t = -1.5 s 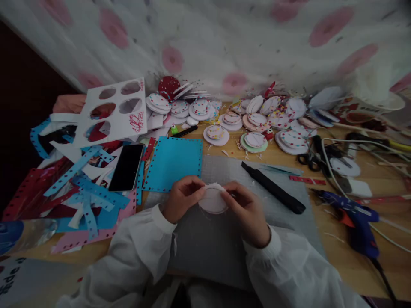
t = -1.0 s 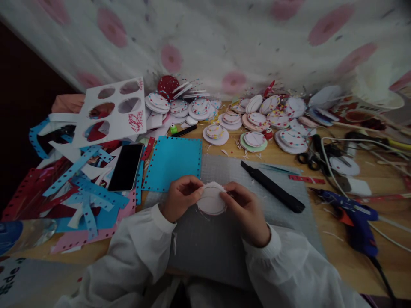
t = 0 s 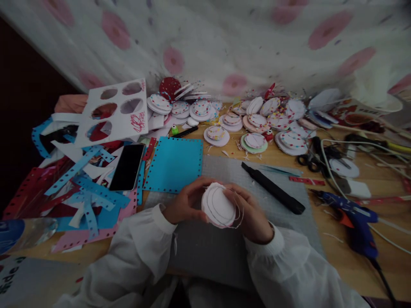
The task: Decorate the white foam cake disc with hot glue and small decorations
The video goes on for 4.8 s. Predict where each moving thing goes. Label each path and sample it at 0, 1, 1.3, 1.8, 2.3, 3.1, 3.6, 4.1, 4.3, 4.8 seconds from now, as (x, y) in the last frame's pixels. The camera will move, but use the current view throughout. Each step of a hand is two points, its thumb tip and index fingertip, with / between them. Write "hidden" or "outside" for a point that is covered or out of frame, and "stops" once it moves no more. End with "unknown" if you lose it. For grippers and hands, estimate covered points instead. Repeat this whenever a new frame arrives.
white foam cake disc: (219, 205) (210, 188) (204, 187) (208, 193) (201, 197) (212, 197) (212, 200) (208, 196) stops
left hand: (207, 227)/(219, 183) (211, 209)/(204, 173) (194, 185)/(208, 172) (198, 176)/(214, 182) (201, 186)/(207, 187) (205, 200)/(209, 179) (204, 216)/(209, 181) (207, 215)/(208, 184) (206, 216)/(209, 185) (206, 215)/(207, 179)
right hand: (225, 190)/(218, 190) (227, 204)/(230, 193) (233, 194)/(234, 187) (227, 190)/(227, 204) (226, 186)/(227, 198) (218, 189)/(220, 199) (228, 199)/(228, 200) (213, 212)/(208, 205) (211, 213)/(208, 210) (212, 212)/(213, 208)

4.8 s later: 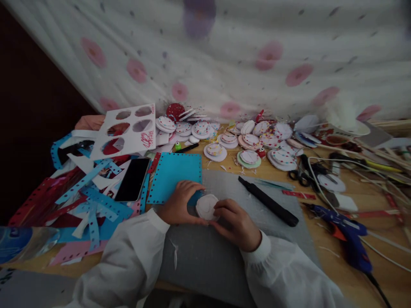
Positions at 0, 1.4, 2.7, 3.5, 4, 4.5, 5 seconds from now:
white foam cake disc: (207, 208) (208, 207) (208, 206) (214, 202) (214, 200) (210, 208) (213, 226)
left hand: (207, 225)/(207, 191) (208, 222)/(205, 198) (207, 219)/(206, 195) (202, 193)/(203, 194) (204, 196)/(201, 199) (207, 207)/(204, 208) (213, 214)/(208, 216)
right hand: (212, 221)/(214, 218) (212, 219)/(214, 217) (213, 217)/(214, 216) (212, 216)/(215, 218) (233, 208)/(231, 202) (221, 207)/(220, 202) (216, 213)/(215, 211)

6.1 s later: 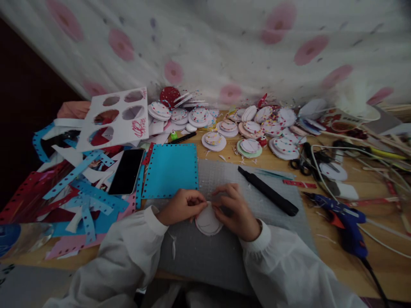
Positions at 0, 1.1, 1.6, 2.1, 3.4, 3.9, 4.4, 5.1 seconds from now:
white foam cake disc: (209, 220) (208, 229) (207, 234) (206, 237) (203, 228) (202, 227) (207, 200) (205, 209)
left hand: (210, 205)/(204, 209) (208, 215)/(208, 216) (208, 217)/(208, 219) (209, 218)/(208, 220) (208, 215)/(209, 217) (208, 212)/(208, 214) (201, 184)/(202, 188) (203, 197)/(206, 199)
right hand: (215, 205)/(215, 210) (214, 217)/(211, 222) (214, 222)/(211, 226) (214, 225)/(210, 227) (209, 222)/(210, 225) (213, 217)/(210, 223) (214, 203)/(213, 191) (216, 206)/(213, 193)

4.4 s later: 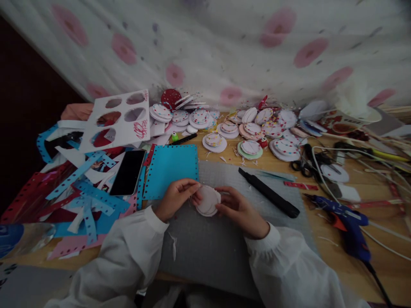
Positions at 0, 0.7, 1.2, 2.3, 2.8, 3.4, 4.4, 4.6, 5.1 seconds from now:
white foam cake disc: (207, 201) (206, 211) (214, 209) (215, 209) (215, 210) (211, 218) (209, 214) stops
left hand: (202, 186)/(202, 189) (204, 198)/(206, 200) (206, 206)/(210, 197) (209, 206)/(212, 198) (208, 206)/(213, 198) (208, 208)/(205, 212) (205, 204)/(203, 208) stops
right hand: (215, 204)/(214, 192) (217, 207)/(214, 195) (220, 202)/(216, 197) (220, 200)/(219, 198) (220, 199)/(219, 199) (214, 208)/(213, 206) (227, 198)/(223, 201) (229, 200)/(225, 205) (228, 201)/(227, 204)

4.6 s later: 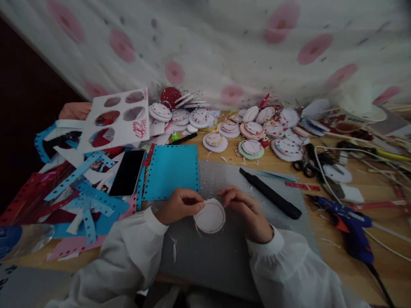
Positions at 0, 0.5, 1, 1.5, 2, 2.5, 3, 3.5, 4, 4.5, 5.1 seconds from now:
white foam cake disc: (210, 216) (210, 216) (209, 214) (206, 208) (214, 200) (225, 196) stops
white cardboard sheet with round holes: (116, 119) (116, 119) (116, 119) (116, 119) (116, 119) (116, 119) (116, 119) (116, 119) (116, 119) (91, 114) (76, 109)
pale pink box of beads: hidden hidden hidden hidden hidden hidden hidden hidden hidden (130, 128) (114, 131)
left hand: (205, 205)/(203, 208) (205, 205)/(203, 208) (204, 204)/(203, 208) (204, 198)/(199, 204) (211, 193)/(202, 206) (248, 226)/(244, 217) (244, 227)/(238, 232) (212, 208)/(203, 218) (116, 149)/(113, 157) (78, 138)/(74, 135) (50, 117)/(39, 117)
right hand: (230, 201)/(226, 207) (229, 202)/(228, 206) (228, 196)/(227, 200) (257, 181)/(250, 191) (244, 189)/(241, 188) (245, 215)/(255, 214) (238, 222)/(247, 207) (256, 215)/(259, 201) (266, 185)/(263, 203) (252, 190)/(253, 209) (125, 147)/(117, 139)

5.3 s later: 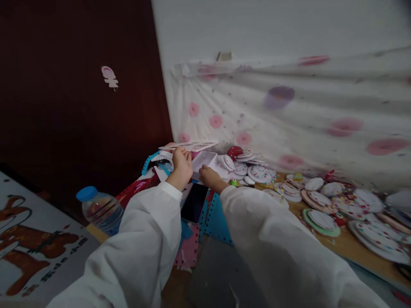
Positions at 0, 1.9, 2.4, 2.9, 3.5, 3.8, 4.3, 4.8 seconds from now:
white cardboard sheet with round holes: (191, 146) (194, 156) stops
pale pink box of beads: (202, 163) (261, 239) (261, 256) (272, 245) (255, 240) stops
blue tweezers: (383, 273) (383, 273) (364, 256) (365, 276) (319, 264) (333, 252) (297, 256) (269, 265)
left hand: (185, 148)/(183, 150) (261, 235)/(259, 217) (266, 242)/(254, 219) (278, 223)/(268, 207) (255, 212)/(251, 207) stops

